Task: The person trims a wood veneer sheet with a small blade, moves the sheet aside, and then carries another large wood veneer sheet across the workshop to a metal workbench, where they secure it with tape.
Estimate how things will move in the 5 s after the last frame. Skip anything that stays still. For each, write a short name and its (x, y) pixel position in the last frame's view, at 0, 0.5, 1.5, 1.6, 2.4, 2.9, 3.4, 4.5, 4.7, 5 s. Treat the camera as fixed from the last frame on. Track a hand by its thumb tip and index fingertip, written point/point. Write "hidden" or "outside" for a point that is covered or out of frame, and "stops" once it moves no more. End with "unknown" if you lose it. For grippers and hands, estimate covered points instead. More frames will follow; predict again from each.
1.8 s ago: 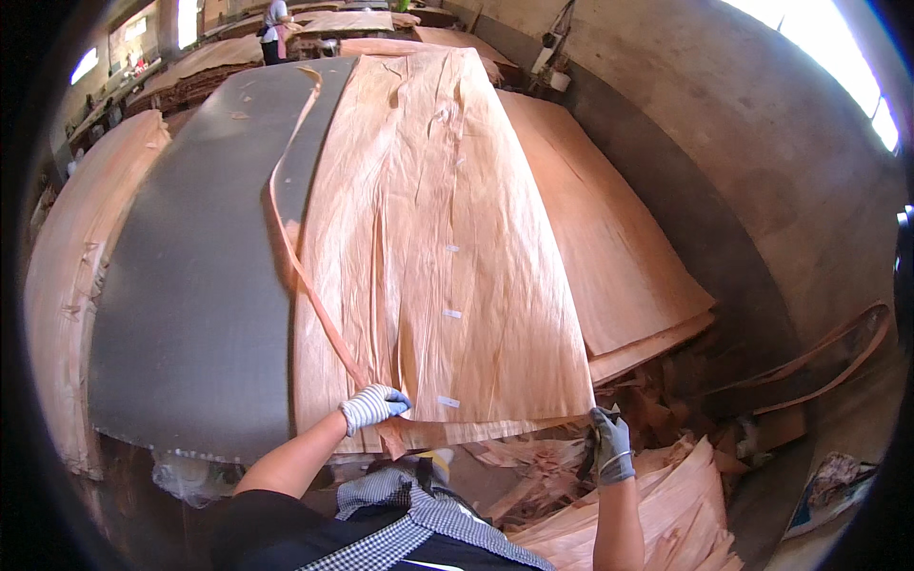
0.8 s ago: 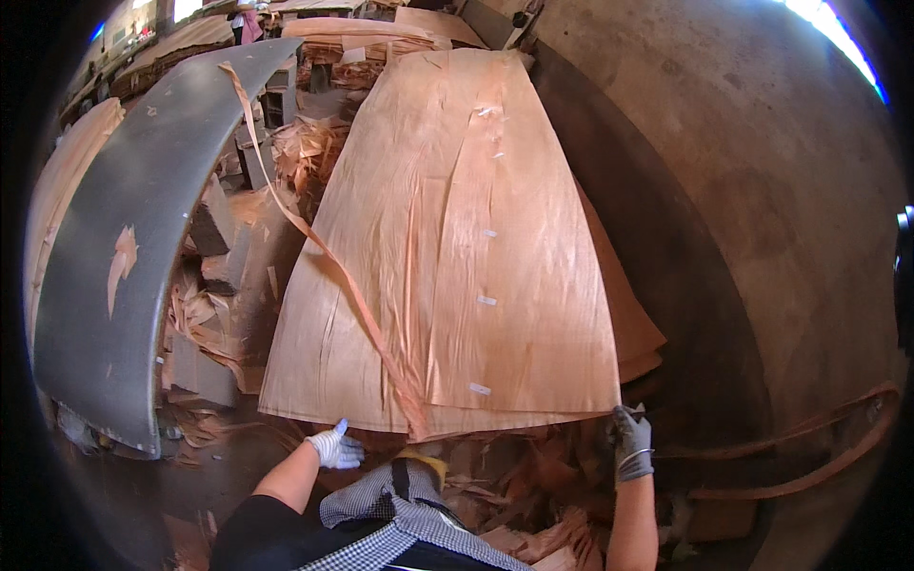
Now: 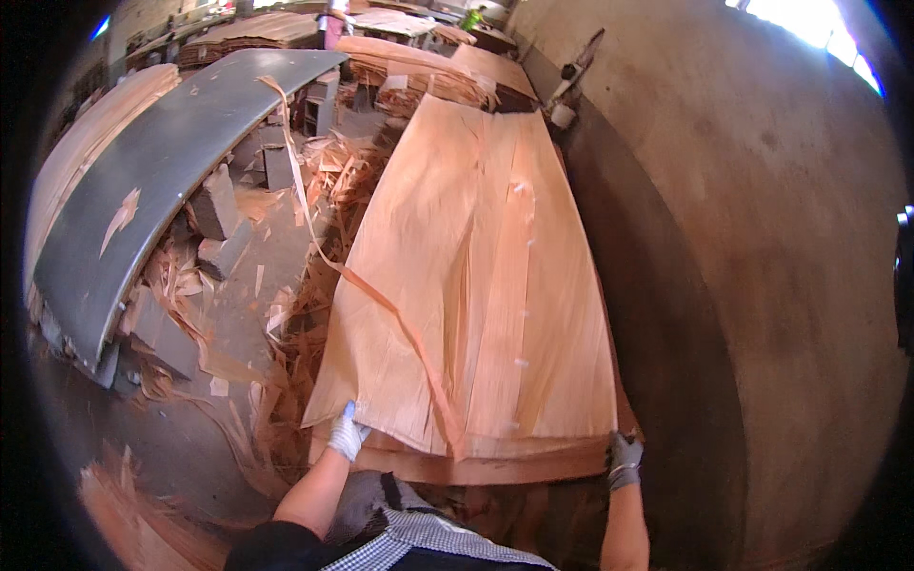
taped veneer sheet: (474, 271) (472, 294) (445, 314) (441, 319) (441, 347) (442, 368) (443, 376) (471, 348) (477, 347) (488, 339)
bamboo stick: hidden hidden hidden hidden hidden hidden hidden (511, 484) (523, 423) (573, 392)
left hand: (336, 405)/(349, 403) (332, 421)/(344, 415) (324, 438)/(330, 436) (327, 438)/(332, 435) (328, 442)/(325, 445) (321, 441)/(320, 445) (313, 444)/(310, 447) (446, 453)/(441, 441) (445, 455)/(439, 441) (440, 456)/(428, 444)
right hand: (603, 430)/(606, 433) (587, 438)/(587, 442) (572, 440)/(572, 444) (572, 438)/(572, 442) (571, 449)/(571, 452) (566, 453)/(569, 453) (558, 465)/(565, 456) (506, 517)/(507, 514) (518, 474)/(521, 475) (573, 474)/(574, 475)

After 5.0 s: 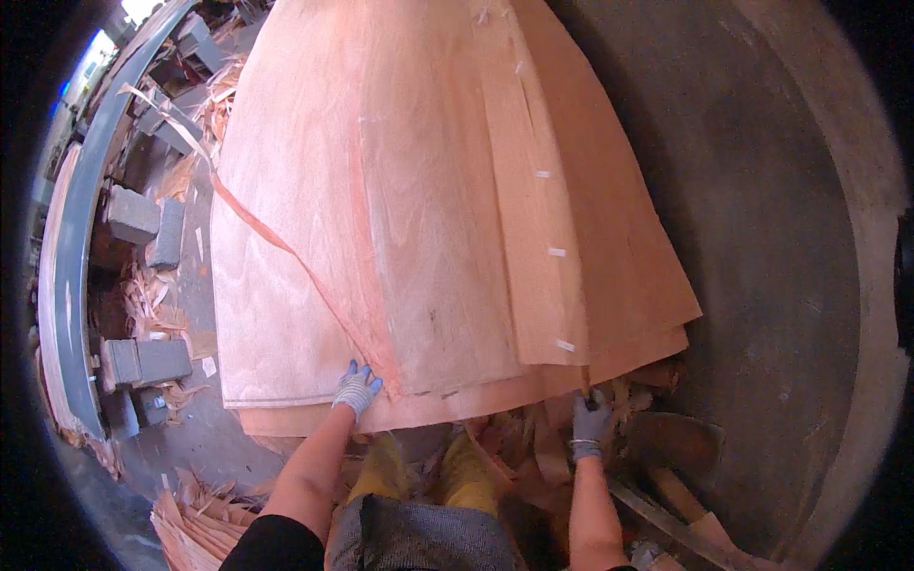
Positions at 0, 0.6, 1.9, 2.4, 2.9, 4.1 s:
taped veneer sheet: (393, 193) (443, 176) (378, 144) stops
long narrow veneer strip: (250, 218) (247, 221) (198, 265) (152, 334) (137, 338) hidden
bamboo stick: (571, 243) (601, 223) (450, 140) (275, 166) (130, 225) (41, 289)
left hand: (378, 383)/(367, 367) (379, 373)/(360, 369) (167, 468)/(166, 463) (225, 506)/(214, 501) (289, 532)/(290, 525) (139, 482)/(143, 477)
right hand: (579, 395)/(584, 393) (637, 409)/(648, 405) (555, 456)/(567, 451) (441, 427)/(455, 438) (297, 406)/(312, 416) (82, 353)/(84, 357)

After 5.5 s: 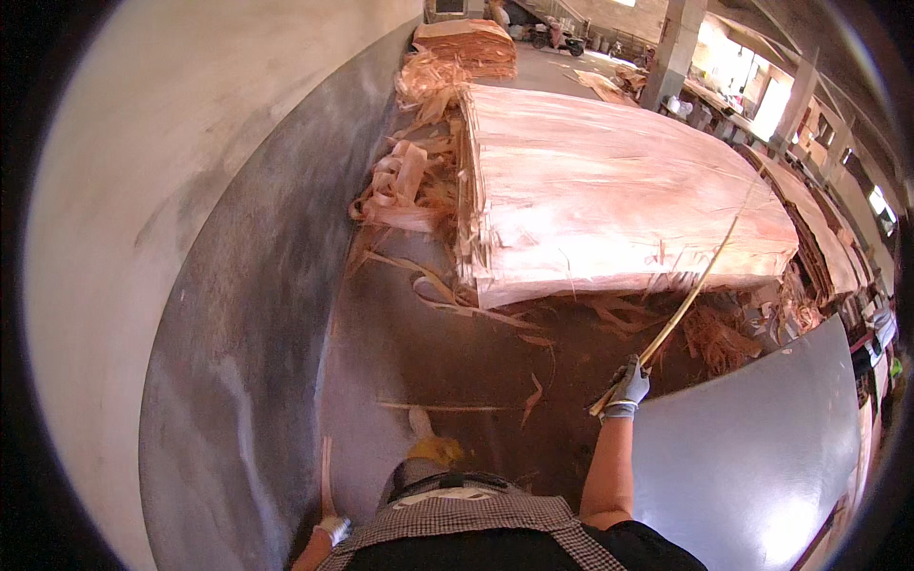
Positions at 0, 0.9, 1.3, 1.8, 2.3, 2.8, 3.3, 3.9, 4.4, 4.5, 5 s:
bamboo stick: (693, 293) (595, 205) (593, 181) (581, 177) (589, 179) (594, 180) (568, 150) (542, 131) stops
small dark-handled blade: (606, 393) (488, 219) (483, 187) (460, 178) (483, 174) (480, 180) (480, 150) (481, 123) (482, 136) (482, 125) hidden
large torn veneer sheet: (614, 178) (614, 178) (614, 178) (614, 178) (584, 185) (579, 187) (585, 177) (590, 176) (577, 186) (570, 183) (578, 185)
left hand: (339, 537)/(338, 529) (418, 216)/(420, 218) (447, 154)/(450, 150) (482, 141)/(489, 134) (496, 103)/(496, 106) (492, 112)/(490, 113) (491, 100)/(494, 98) (468, 93)/(472, 93) (485, 111)/(497, 109) (490, 110)/(501, 116) (496, 95)/(498, 105)
right hand: (635, 355)/(634, 365) (512, 201)/(511, 204) (505, 174)/(506, 179) (486, 173)/(485, 177) (509, 166)/(508, 172) (507, 173)/(507, 178) (479, 145)/(478, 147) (482, 121)/(489, 127) (480, 131)/(479, 135) (481, 122)/(480, 125) (454, 110)/(459, 111)

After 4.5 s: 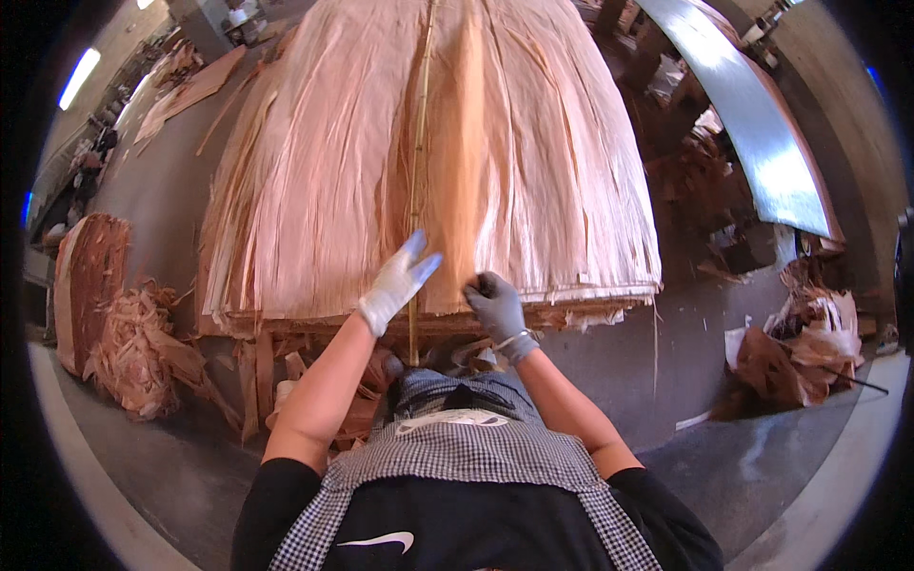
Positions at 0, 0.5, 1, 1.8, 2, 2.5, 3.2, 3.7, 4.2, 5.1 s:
bamboo stick: (418, 150) (418, 150) (377, 168) (363, 121) (399, 131) (370, 89) (547, 62) (493, 95) (350, 352) (350, 352)
small dark-handled blade: (476, 285) hidden hidden (350, 342) (436, 352) (447, 360) (633, 333) hidden hidden (404, 325)
large torn veneer sheet: (436, 157) (418, 147) (373, 147) (369, 143) (365, 155) (381, 127) (446, 104) (437, 128) (417, 131) (404, 133)
left hand: (436, 259)/(423, 233) (302, 236)/(315, 237) (265, 270)/(276, 273) (208, 307)/(242, 290) (206, 303)/(224, 293) (195, 274)/(204, 260) (355, 349)/(361, 328) (297, 270)/(265, 257) (291, 267)/(290, 255) (324, 232)/(334, 233)
right hand: (468, 288)/(471, 291) (356, 353)/(353, 339) (358, 347)/(358, 339) (353, 260)/(352, 286) (432, 292)/(439, 302) (442, 293)/(454, 303) (637, 278)/(643, 283) (592, 279)/(598, 287) (453, 305)/(460, 296) (397, 328)/(405, 315)

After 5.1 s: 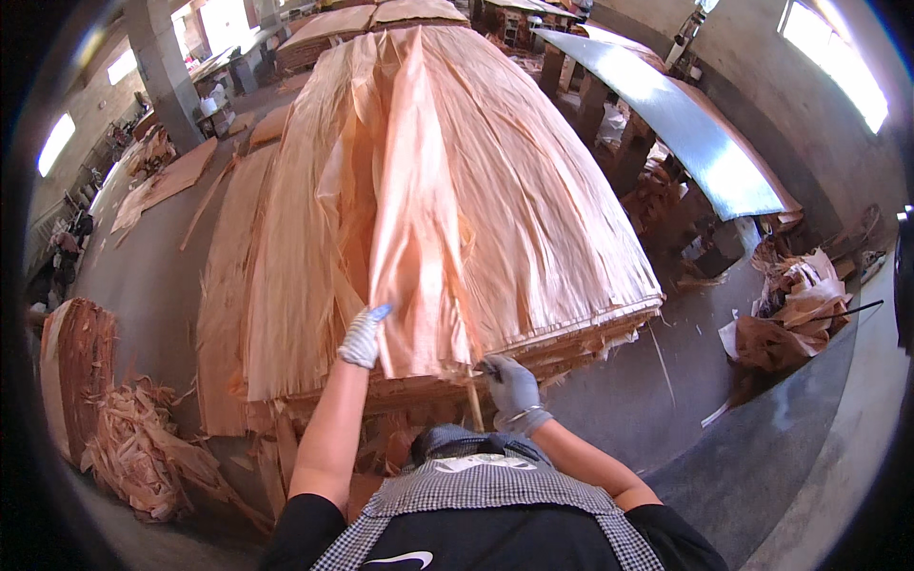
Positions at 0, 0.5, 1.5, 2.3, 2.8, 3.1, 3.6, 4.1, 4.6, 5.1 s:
bamboo stick: (471, 393) (471, 393) (243, 349) (182, 370) (216, 329) (301, 288) (451, 209) (505, 231) (532, 250) (559, 244)
small dark-handled blade: (487, 370) (481, 372) hidden (440, 398) (409, 401) (450, 406) (521, 411) (554, 401) (582, 392) (605, 383)
large torn veneer sheet: (407, 214) (394, 238) (326, 260) (283, 240) (288, 245) (309, 227) (376, 198) (419, 191) (445, 201) (444, 201)
left hand: (388, 301)/(393, 302) (370, 321)/(378, 319) (257, 339)/(262, 332) (204, 346)/(203, 329) (239, 338)/(240, 330) (332, 315)/(334, 317) (476, 317)/(464, 305) (407, 321)/(382, 304) (406, 324)/(399, 318) (452, 297)/(437, 278)
right hand: (483, 373)/(485, 361) (475, 372)/(479, 359) (411, 404)/(408, 390) (434, 406)/(431, 399) (408, 413)/(403, 399) (361, 404)/(357, 386) (510, 357)/(518, 369) (559, 388)/(560, 388) (567, 391)/(570, 394) (597, 339)/(595, 333)

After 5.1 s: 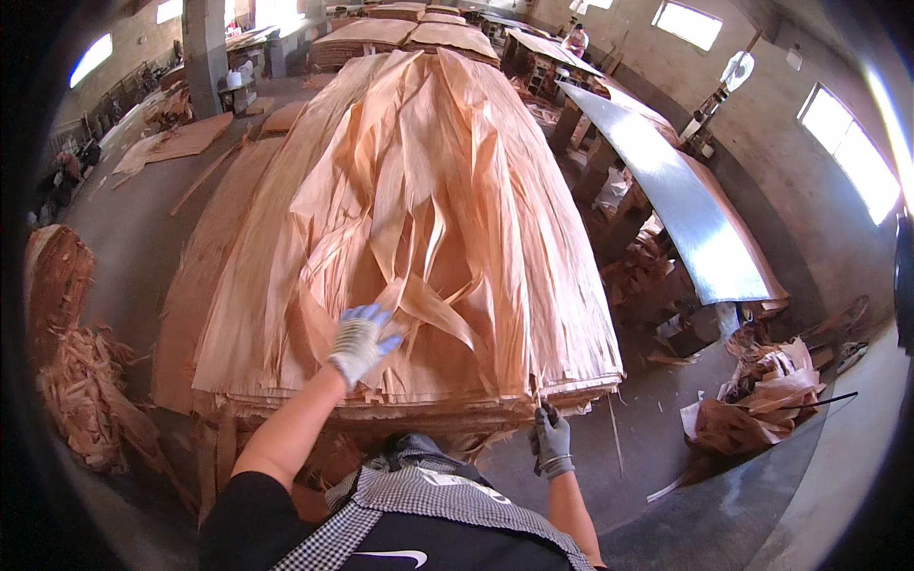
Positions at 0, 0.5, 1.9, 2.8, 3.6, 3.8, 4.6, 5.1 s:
bamboo stick: (523, 307) (528, 291) (568, 194) (595, 256) (625, 296) (619, 288) (629, 262) (632, 264)
small dark-handled blade: (540, 454) (545, 401) (627, 411) hidden hidden hidden hidden hidden
large torn veneer sheet: (414, 243) (417, 233) (493, 189) (524, 212) (594, 238) (597, 233) (620, 226) (681, 248)
left hand: (398, 341)/(389, 319) (402, 310)/(400, 297) (431, 282)/(418, 245) (587, 319)/(576, 311) (612, 314)/(583, 297) (612, 296)/(600, 286) (664, 257)/(651, 249) (703, 272)/(691, 262)
right hand: (540, 410)/(540, 403) (538, 383)/(538, 384) (623, 377)/(622, 381) (631, 419)/(631, 423) (671, 446)/(669, 447) (671, 446)/(666, 444) (686, 404)/(682, 404) (698, 391)/(692, 389)

